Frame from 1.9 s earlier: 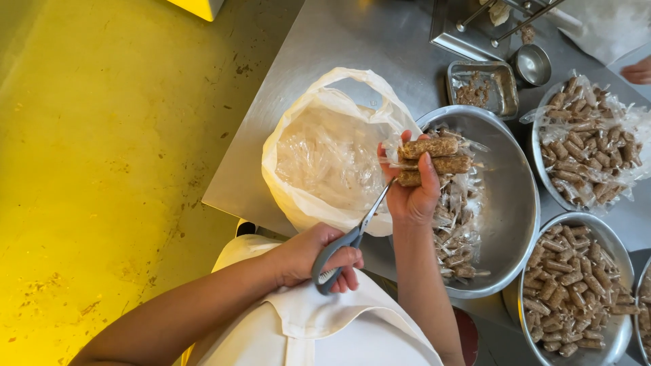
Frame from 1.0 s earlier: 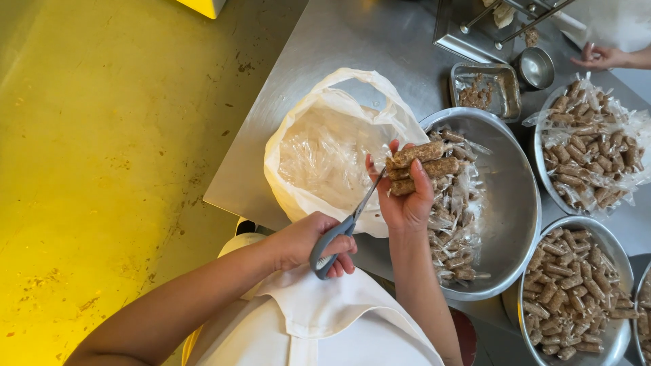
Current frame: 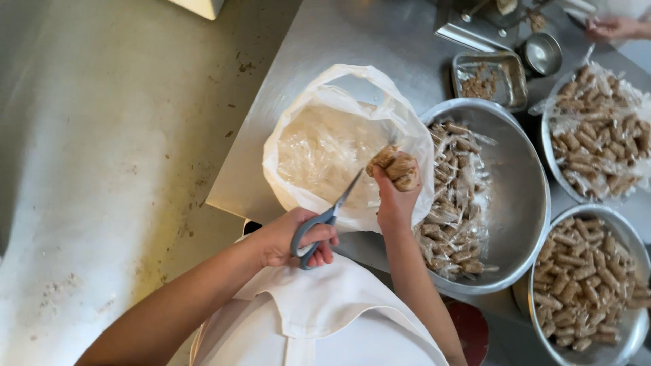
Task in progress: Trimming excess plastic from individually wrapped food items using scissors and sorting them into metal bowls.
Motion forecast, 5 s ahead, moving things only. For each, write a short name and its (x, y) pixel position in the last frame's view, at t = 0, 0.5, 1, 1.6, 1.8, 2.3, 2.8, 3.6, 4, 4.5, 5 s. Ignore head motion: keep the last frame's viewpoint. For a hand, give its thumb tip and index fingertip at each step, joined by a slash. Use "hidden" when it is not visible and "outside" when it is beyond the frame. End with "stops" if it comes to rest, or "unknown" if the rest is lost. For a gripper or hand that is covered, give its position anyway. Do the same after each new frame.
gray-handled scissors: (330, 217) (316, 203) (352, 169) (365, 119) (361, 135) (369, 159) (351, 178) (360, 202) (356, 202) (352, 210) (349, 206)
white plastic bag of clippings: (344, 150) (344, 150) (348, 147) (354, 142) stops
bunch of wrapped brown rolls: (395, 168) (616, 271) hidden hidden hidden hidden hidden hidden hidden hidden hidden
bunch of wrapped brown rolls: hidden hidden hidden hidden hidden hidden (445, 168) (461, 190) (469, 202) (441, 183) (478, 200)
left hand: (337, 232)/(334, 245) (320, 223)/(321, 229) (360, 189)/(363, 157) (366, 154)/(363, 128) (361, 165)/(364, 137) (368, 187)/(372, 158) (349, 202)/(352, 170) (350, 222)/(358, 196) (347, 225)/(356, 197) (337, 229)/(348, 203) (338, 224)/(347, 199)
right hand: (373, 170)/(393, 157) outside/(631, 279) (383, 147)/(398, 111) (494, 127)/(491, 118) (496, 188)/(497, 181) (422, 169)/(429, 161) (438, 171)/(440, 172) (409, 192)/(416, 199) (461, 201)/(465, 194) (434, 195)/(441, 178) (476, 213)/(473, 197)

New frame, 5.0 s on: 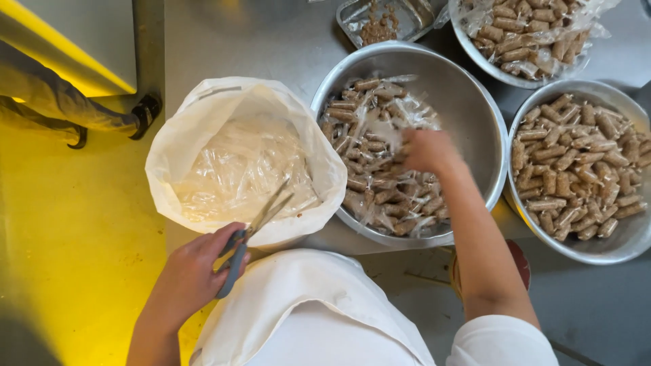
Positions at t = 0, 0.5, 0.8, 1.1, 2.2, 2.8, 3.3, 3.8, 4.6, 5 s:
gray-handled scissors: (249, 235) (273, 215) (272, 214) (276, 223) (240, 230) (249, 220) (258, 234) (246, 244) (237, 255) (249, 243)
bunch of wrapped brown rolls: (404, 148) (406, 139) (407, 139) (401, 134) (424, 122) (394, 120) (318, 148) (297, 175) (301, 162) (295, 155)
left hand: (245, 257)/(242, 230) (264, 235)/(266, 208) (260, 245)/(260, 208) (263, 256)/(264, 219) (243, 255)/(237, 224) (250, 247)/(244, 218) (259, 268)/(252, 247) (242, 277)/(236, 263) (242, 285)/(250, 277) (254, 276)/(263, 268)
right hand: (406, 163)/(400, 146) (394, 146)/(407, 125) (403, 145)/(419, 142) (392, 144)/(411, 132) (408, 126)/(420, 125) (381, 132)/(398, 116) (301, 178)/(314, 134) (286, 197)/(290, 167) (308, 173)/(302, 154) (306, 159)/(296, 147)

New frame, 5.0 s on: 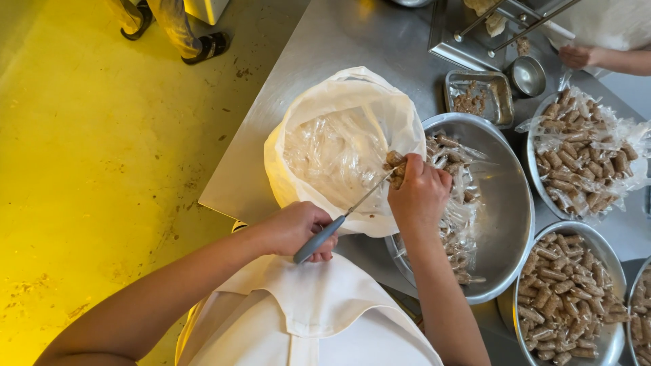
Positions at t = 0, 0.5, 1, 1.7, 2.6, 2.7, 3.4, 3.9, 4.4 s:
gray-handled scissors: (341, 219) (345, 222) (335, 217) (324, 215) (336, 217) (362, 238) (357, 232) (354, 229) (352, 220)
bunch of wrapped brown rolls: (400, 170) (395, 170) (398, 174) (383, 177) (441, 162) (443, 157) (430, 161) (423, 165) (415, 167)
left hand: (335, 249)/(337, 246) (347, 244)/(346, 252) (325, 245)/(320, 237) (316, 243)/(318, 238) (338, 244)/(341, 243) (361, 264)/(361, 275) (363, 255)/(360, 264) (360, 253)/(356, 260) (359, 242)/(355, 249)
right hand: (405, 178)/(408, 164) (404, 174)/(404, 163) (408, 175)/(408, 168) (399, 181)/(396, 172) (429, 158)/(440, 148) (443, 152)/(439, 136) (429, 153)/(432, 141) (426, 156)/(425, 149) (418, 157)/(413, 154)

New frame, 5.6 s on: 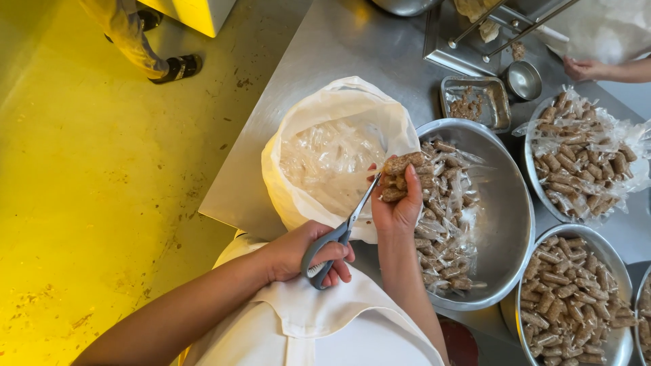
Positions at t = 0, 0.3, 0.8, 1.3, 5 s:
bunch of wrapped brown rolls: (402, 175) (400, 177) (399, 179) (424, 180) hidden
right hand: (410, 165)/(405, 165) (408, 170)/(403, 169) (413, 170)/(407, 169) (441, 174)/(442, 170) (399, 228)/(400, 220)

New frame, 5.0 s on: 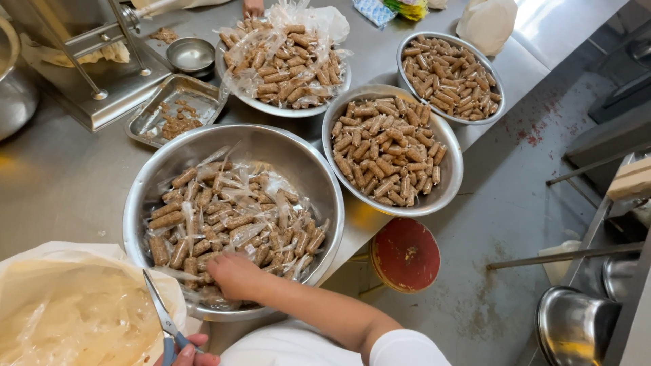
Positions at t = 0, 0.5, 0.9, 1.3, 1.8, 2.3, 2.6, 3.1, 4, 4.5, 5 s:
gray-handled scissors: hidden (172, 328) (171, 332) (172, 340) (155, 353) (159, 343) (163, 336) (164, 337) outside outside outside
bunch of wrapped brown rolls: (206, 270) (207, 271) (211, 271) (248, 214) (221, 242) (240, 221) (241, 228) (216, 215) (224, 206) (127, 314) (107, 328)
right hand: (224, 281)/(217, 275) (215, 282)/(206, 266) (220, 282)/(212, 274) (239, 226)/(233, 215) (226, 256)/(223, 226) (253, 233)/(233, 208) (249, 244)/(231, 223) (220, 226)/(211, 207) (210, 232)/(209, 204) (137, 350)/(87, 308) (123, 352)/(86, 320)

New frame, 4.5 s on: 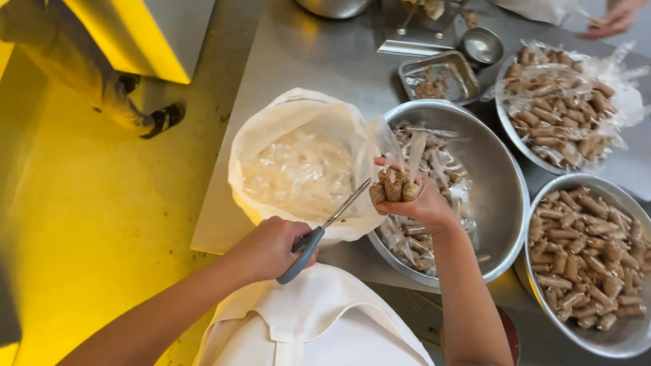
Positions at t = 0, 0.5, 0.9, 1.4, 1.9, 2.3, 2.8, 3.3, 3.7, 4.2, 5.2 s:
gray-handled scissors: (319, 232) (291, 226) (292, 224) (288, 223) (289, 229) (291, 229) (290, 230) (292, 232) (289, 227) (316, 246) (322, 232)
bunch of wrapped brown rolls: (395, 189) (363, 184) (353, 181) (350, 176) (345, 187) (347, 188) (342, 194) (345, 193) (342, 192) (379, 143) (377, 154)
left hand: (318, 256)/(308, 251) (288, 255)/(282, 254) (287, 250)/(283, 250) (281, 250)/(282, 252) (284, 254)/(285, 251) (285, 257)/(283, 256) (287, 255)/(276, 257) (291, 258)/(280, 258) (285, 254)/(283, 257) (319, 266)/(322, 277) (330, 256)/(333, 263)
right hand: (378, 214)/(378, 164) (359, 206)/(354, 168) (353, 198)/(344, 164) (357, 187)/(352, 169) (350, 185)/(344, 178) (355, 188)/(347, 179) (348, 189)/(344, 188) (352, 185)/(348, 184) (349, 185)/(344, 184) (371, 140)/(373, 125) (376, 149)/(373, 139)

